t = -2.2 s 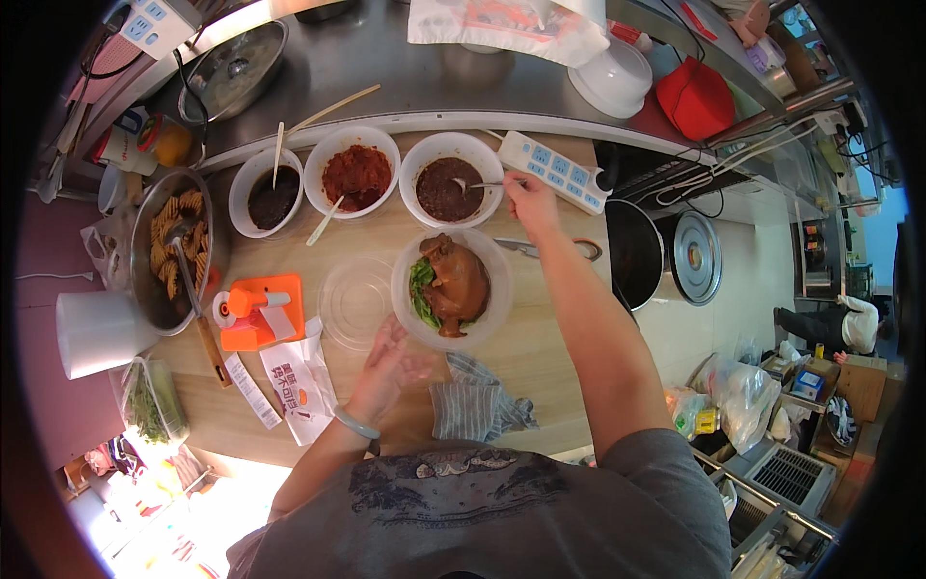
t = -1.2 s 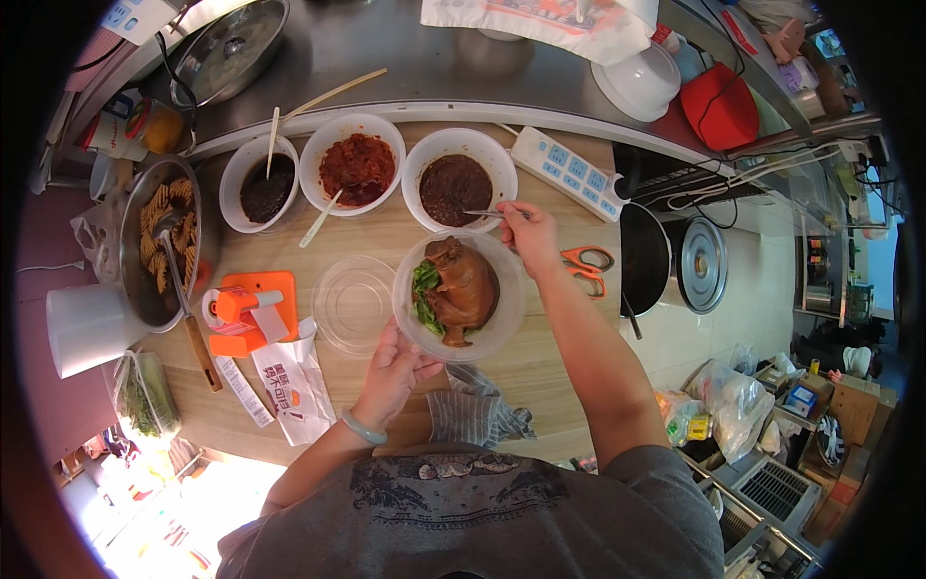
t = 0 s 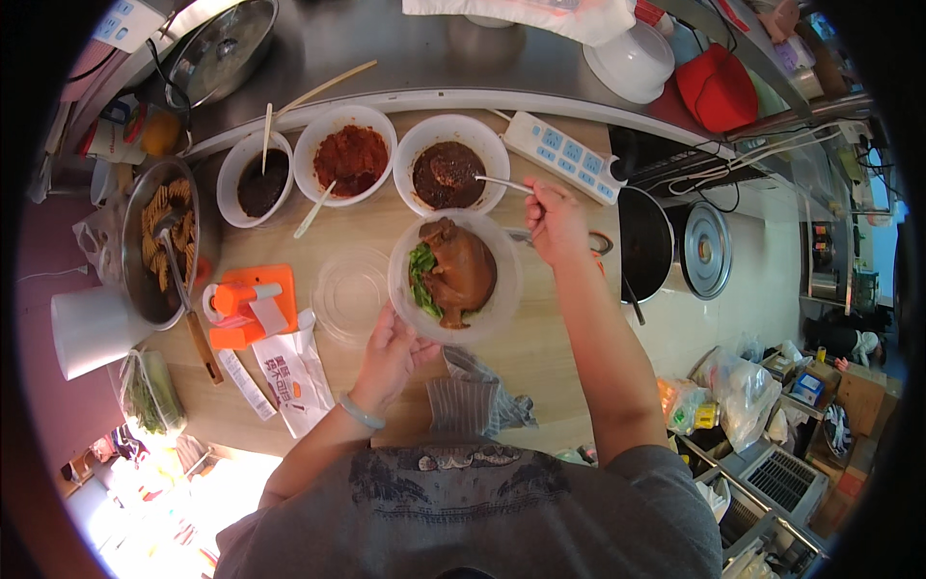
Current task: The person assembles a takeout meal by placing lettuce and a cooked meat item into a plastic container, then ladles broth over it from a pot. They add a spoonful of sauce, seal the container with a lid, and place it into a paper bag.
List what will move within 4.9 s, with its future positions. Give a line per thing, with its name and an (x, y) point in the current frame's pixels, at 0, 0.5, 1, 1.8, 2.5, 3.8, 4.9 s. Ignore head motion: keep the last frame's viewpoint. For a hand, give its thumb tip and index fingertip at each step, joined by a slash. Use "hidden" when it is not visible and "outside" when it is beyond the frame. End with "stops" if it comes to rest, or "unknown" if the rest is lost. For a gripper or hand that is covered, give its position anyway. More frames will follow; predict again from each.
metal spoon: (485, 178) (493, 263) (495, 269) (474, 174) (476, 184) stops
clear round plastic lid: (352, 292) (352, 292) (352, 292) (357, 294) (391, 383) (457, 272) (454, 269)
left hand: (412, 325)/(404, 291) (413, 321)/(404, 287) (412, 322)/(404, 287) (376, 353)/(376, 339) (331, 431)/(331, 424) (401, 296)/(395, 255) (444, 245)/(441, 198)
right hand: (537, 183)/(527, 182) (542, 272)/(531, 267) (538, 301)/(529, 296) (517, 176)/(515, 173) (476, 388)/(477, 348) (507, 287)/(522, 246) (502, 223)/(490, 223)

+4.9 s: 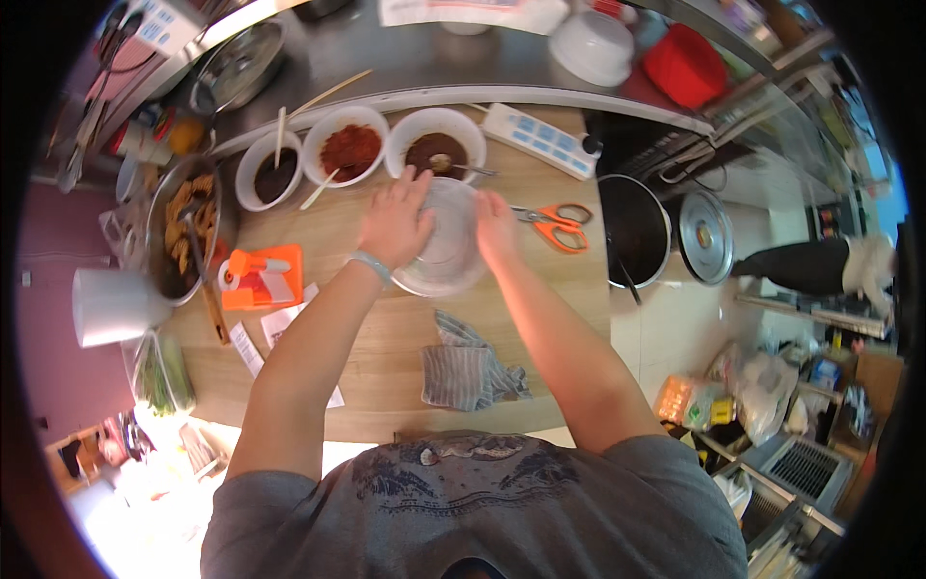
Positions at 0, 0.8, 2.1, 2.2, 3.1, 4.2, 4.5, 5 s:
clear round plastic lid: (438, 236) (412, 224) (423, 236) stops
steel pot lid with brass knob: (705, 237) (705, 237) (705, 237) (705, 237) (708, 231) (710, 247) (642, 238) (617, 231)
left hand: (427, 213)/(423, 173) (424, 272)/(434, 228) (793, 97)/(797, 59) (786, 93)/(791, 55) (776, 104)/(782, 69) (645, 360)/(642, 356) (644, 373)/(640, 370) (642, 411)/(638, 407)
right hand: (479, 195)/(471, 198) (671, 382)/(669, 375) (739, 208)/(733, 205) (738, 219)/(733, 218) (714, 246)/(708, 243) (706, 244)/(706, 240) (642, 240)/(642, 224) (613, 233)/(614, 214)

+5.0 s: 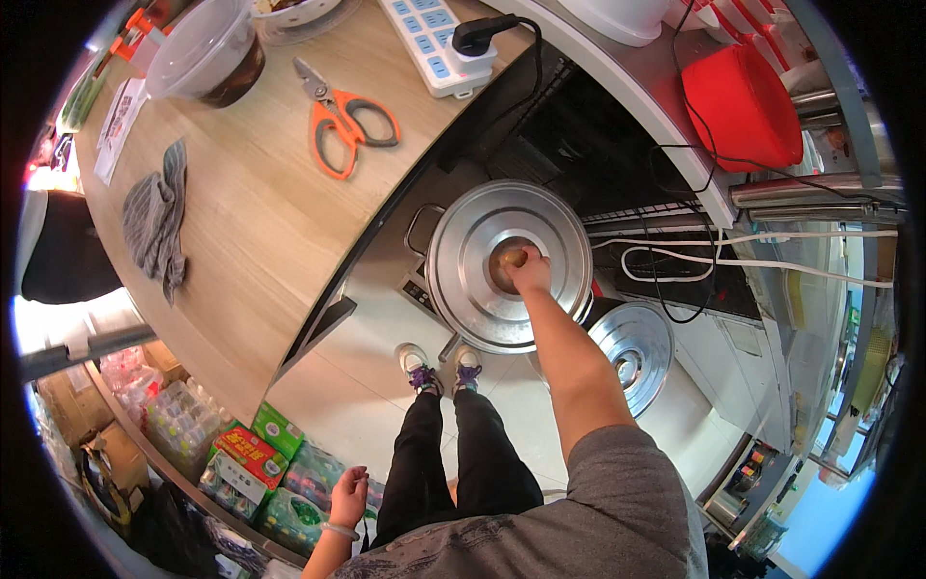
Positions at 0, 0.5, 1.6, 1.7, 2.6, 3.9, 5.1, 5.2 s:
round plastic takeout container with meat and greens: (214, 58) (214, 58) (174, 98) (153, 117) (135, 132) (179, 110) (132, 77) (132, 77)
clear round plastic lid: (198, 43) (198, 43) (159, 92) (138, 112) (124, 124) (170, 101) (126, 73) (126, 73)
gray striped cloth: (156, 220) (156, 220) (156, 220) (156, 220) (156, 220) (156, 220) (251, 249) (250, 254)
left hand: (365, 479)/(365, 471) (334, 502)/(328, 489) (85, 197)/(95, 186) (109, 129)/(119, 121) (181, 63)/(193, 71) (205, 108)/(225, 94) unknown
right hand: (504, 266)/(528, 249) (446, 391)/(447, 396) (207, 111)/(216, 100) (188, 123)/(195, 116) (185, 65)/(198, 80) (198, 133)/(231, 105) (217, 277)/(253, 261) (215, 277)/(252, 261)

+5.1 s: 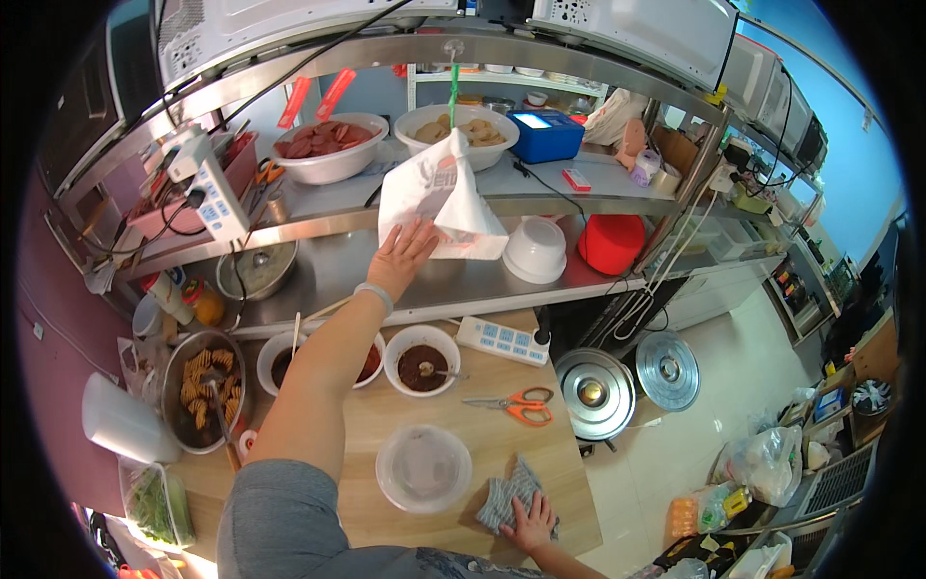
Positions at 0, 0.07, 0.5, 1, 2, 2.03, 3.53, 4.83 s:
gray striped cloth: (509, 496) (511, 499) (511, 499) (512, 497) hidden hidden (521, 479) (521, 479)
white printed plastic bag: hidden hidden (444, 232) (434, 233) (451, 560) (454, 562) (449, 567) (427, 572)
left hand: (412, 261)/(434, 239) (412, 254)/(436, 232) (414, 283)/(417, 276) (418, 285)/(409, 280) (403, 560)/(415, 540) (410, 565)/(430, 549) (368, 550)/(369, 546) (357, 572)/(371, 558)
right hand: (500, 529)/(514, 501) (499, 530)/(513, 502) (498, 531)/(513, 504) (499, 527)/(513, 496) (499, 568)/(483, 537) (510, 569)/(492, 539) (546, 567)/(529, 556) (467, 530)/(460, 510)

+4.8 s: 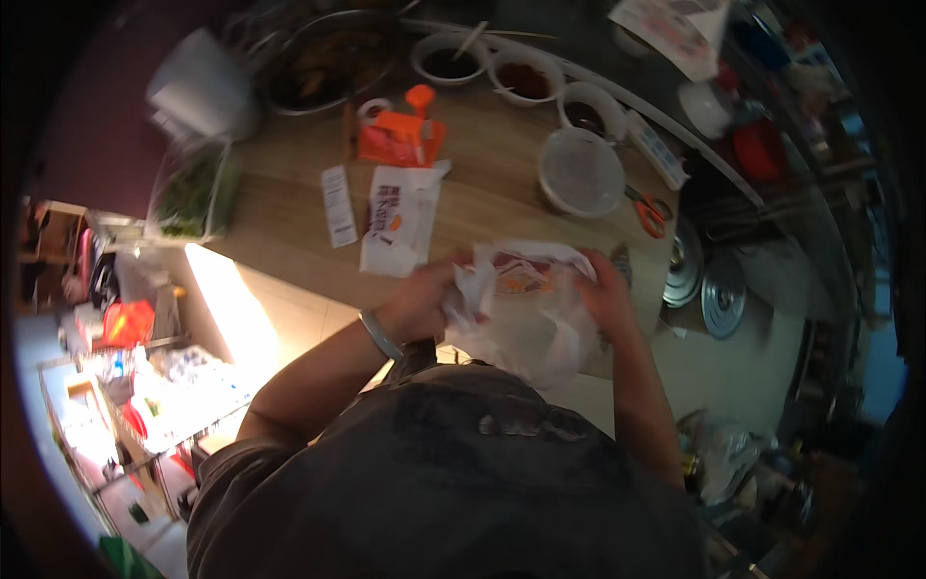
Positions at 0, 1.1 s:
white printed plastic bag: (525, 308) (527, 270)
left hand: (462, 274)/(483, 264) (495, 270)/(514, 246)
right hand: (579, 282)/(580, 259) (618, 219)/(618, 215)

